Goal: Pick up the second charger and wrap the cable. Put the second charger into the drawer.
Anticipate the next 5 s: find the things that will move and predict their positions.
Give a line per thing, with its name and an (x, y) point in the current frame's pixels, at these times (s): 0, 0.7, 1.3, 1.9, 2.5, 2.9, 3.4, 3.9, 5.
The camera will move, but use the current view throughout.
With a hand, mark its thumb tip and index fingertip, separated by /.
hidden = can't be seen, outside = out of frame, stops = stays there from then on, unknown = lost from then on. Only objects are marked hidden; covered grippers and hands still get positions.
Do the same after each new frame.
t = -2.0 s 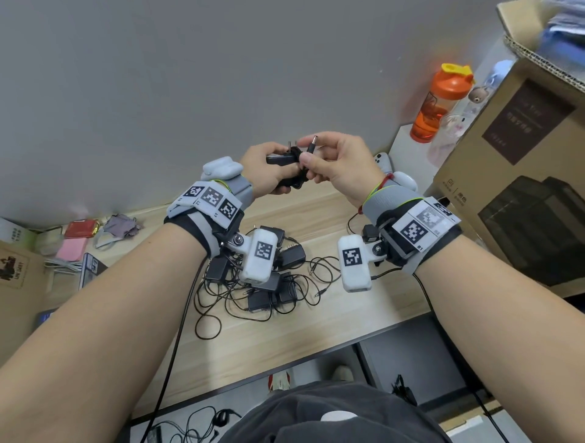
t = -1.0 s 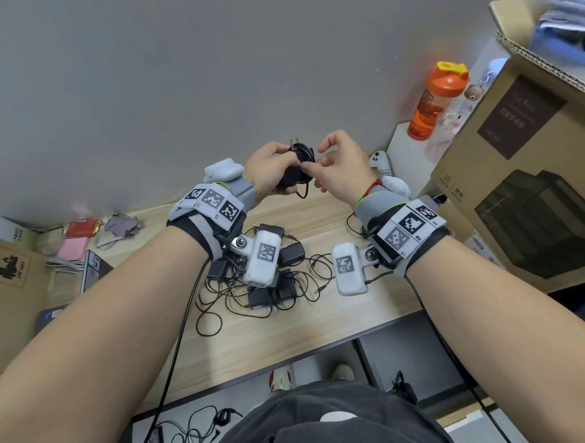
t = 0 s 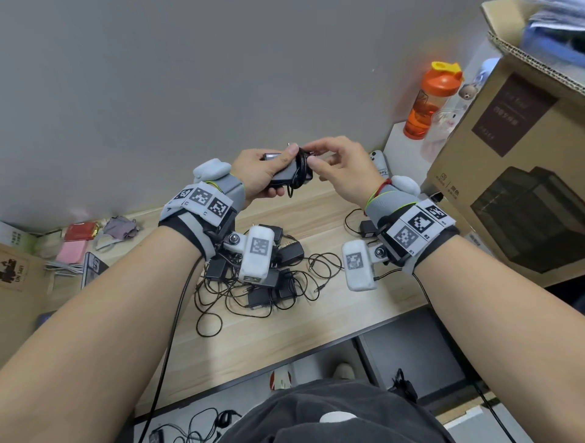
black charger with cable (second): (290, 170) (299, 185) (296, 175) (326, 202) (418, 287) (434, 338) (428, 380) stops
left hand: (297, 143)/(298, 163) (315, 181)/(312, 177) (302, 168)/(295, 172) (328, 217)/(327, 199) (404, 287)/(398, 272) (419, 345)/(413, 323) (417, 393)/(414, 371) (417, 400)/(416, 377) (409, 362)/(410, 360)
right hand: (309, 158)/(303, 149) (320, 148)/(322, 151) (317, 157)/(304, 174) (331, 202)/(331, 200) (416, 283)/(412, 275) (434, 338)/(427, 327) (429, 380)/(424, 361) (430, 382)/(424, 363) (417, 346)/(418, 344)

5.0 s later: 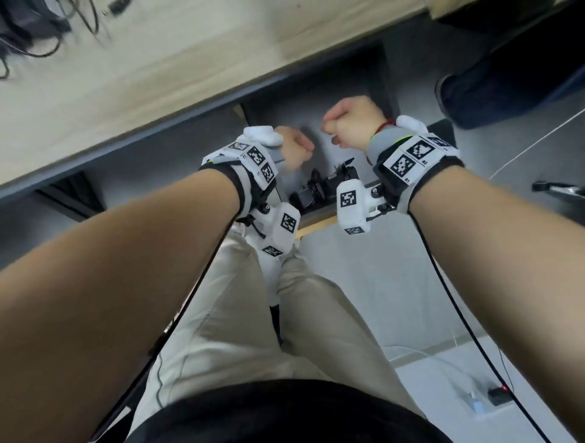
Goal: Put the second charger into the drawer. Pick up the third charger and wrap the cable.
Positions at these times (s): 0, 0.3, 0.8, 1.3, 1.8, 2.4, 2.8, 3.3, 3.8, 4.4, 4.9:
left hand: (305, 153)/(310, 151) (236, 87)/(241, 85) outside outside unknown
right hand: (319, 129)/(321, 125) (257, 42)/(255, 39) outside outside unknown

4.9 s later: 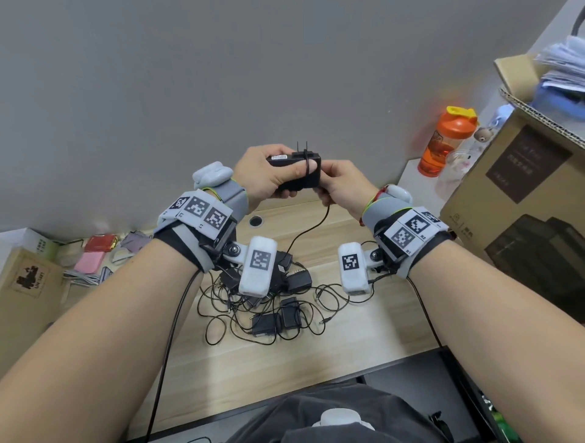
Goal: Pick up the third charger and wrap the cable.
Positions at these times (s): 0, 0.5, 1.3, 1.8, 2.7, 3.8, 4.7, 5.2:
black charger with cable (third): (296, 171) (270, 166) (277, 178) (294, 186) (272, 161) (299, 180) (274, 167) (296, 174)
left hand: (312, 164)/(300, 166) (285, 157)/(270, 160) (292, 176)/(280, 171) (308, 189)/(292, 186) (292, 158)/(274, 155) (314, 184)/(301, 177) (293, 165)/(270, 161) (310, 178)/(289, 168)
right hand: (308, 169)/(311, 188) (290, 183)/(288, 197) (288, 165)/(304, 180) (301, 155)/(310, 165) (285, 179)/(293, 195) (305, 153)/(313, 156) (302, 151)/(302, 166) (309, 143)/(313, 153)

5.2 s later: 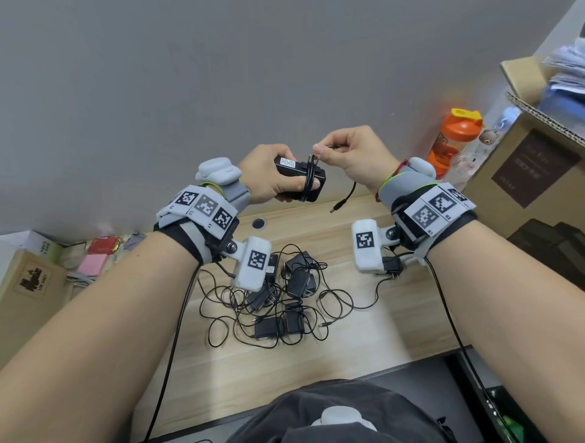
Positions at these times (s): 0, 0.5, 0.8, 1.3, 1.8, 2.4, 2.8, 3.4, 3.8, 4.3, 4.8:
black charger with cable (third): (300, 179) (294, 148) (273, 146) (286, 178) (293, 169) (300, 167) (301, 166) (295, 171) (297, 174) (307, 183) (310, 188)
left hand: (314, 183)/(293, 172) (309, 140)/(284, 143) (288, 137)/(262, 141) (297, 182)/(295, 162) (301, 169)/(291, 159) (301, 168)/(295, 155) (299, 166)/(301, 155) (299, 129)/(296, 166) (310, 141)/(301, 172) (323, 171)/(313, 179) (330, 191)/(315, 184)
right hand: (312, 148)/(317, 157) (304, 175)/(298, 194) (294, 191)/(288, 206) (303, 174)/(303, 173) (305, 166)/(315, 150) (306, 172)/(316, 172) (313, 160)/(328, 146) (309, 166)/(307, 151) (327, 151)/(330, 148) (327, 150)/(338, 148) (323, 167)/(330, 171)

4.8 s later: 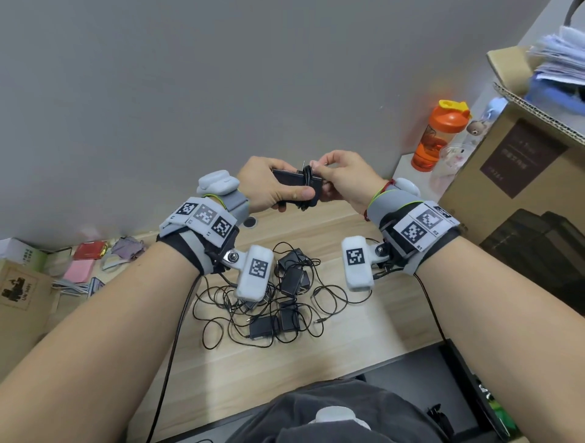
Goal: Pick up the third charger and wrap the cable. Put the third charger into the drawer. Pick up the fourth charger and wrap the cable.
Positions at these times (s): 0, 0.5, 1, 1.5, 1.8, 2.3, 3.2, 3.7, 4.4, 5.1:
black charger with cable (third): (299, 186) (296, 192) (323, 227) (410, 289) (452, 370) (459, 419) (456, 422) (455, 422) hidden hidden
left hand: (319, 189)/(304, 181) (302, 198)/(298, 190) (327, 247)/(325, 226) (402, 294)/(390, 276) (433, 380)/(430, 356) outside/(436, 418) unknown
right hand: (312, 164)/(319, 168) (306, 174)/(299, 190) (333, 213)/(326, 221) (413, 279)/(412, 280) (450, 361)/(449, 345) (459, 417)/(457, 400) (467, 418)/(460, 405) (464, 417)/(461, 402) (422, 382)/(422, 390) (291, 317)/(288, 324)

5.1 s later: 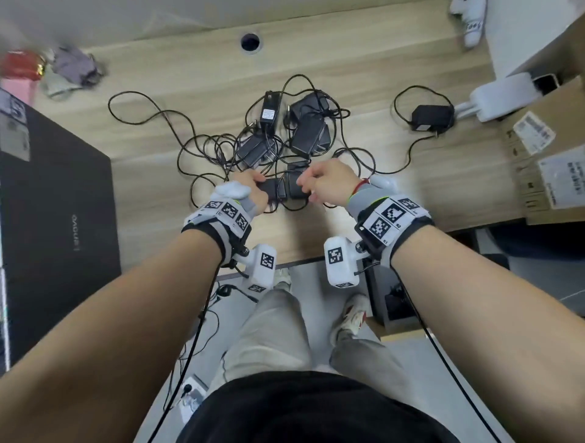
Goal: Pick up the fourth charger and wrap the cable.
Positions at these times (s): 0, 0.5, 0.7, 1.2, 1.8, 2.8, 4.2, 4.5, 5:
black charger with cable (fourth): (272, 190) (272, 191) (265, 180) (242, 81) outside outside outside outside outside
black charger with cable: (297, 180) (295, 193) (296, 175) (310, 187) stops
left hand: (261, 197)/(266, 181) (264, 198)/(265, 186) (264, 194)/(255, 177) (249, 106)/(223, 74) outside outside outside outside outside
right hand: (302, 181)/(298, 189) (287, 182)/(287, 188) (293, 176)/(307, 192) (269, 77)/(264, 90) (242, 15)/(242, 45) outside outside outside outside

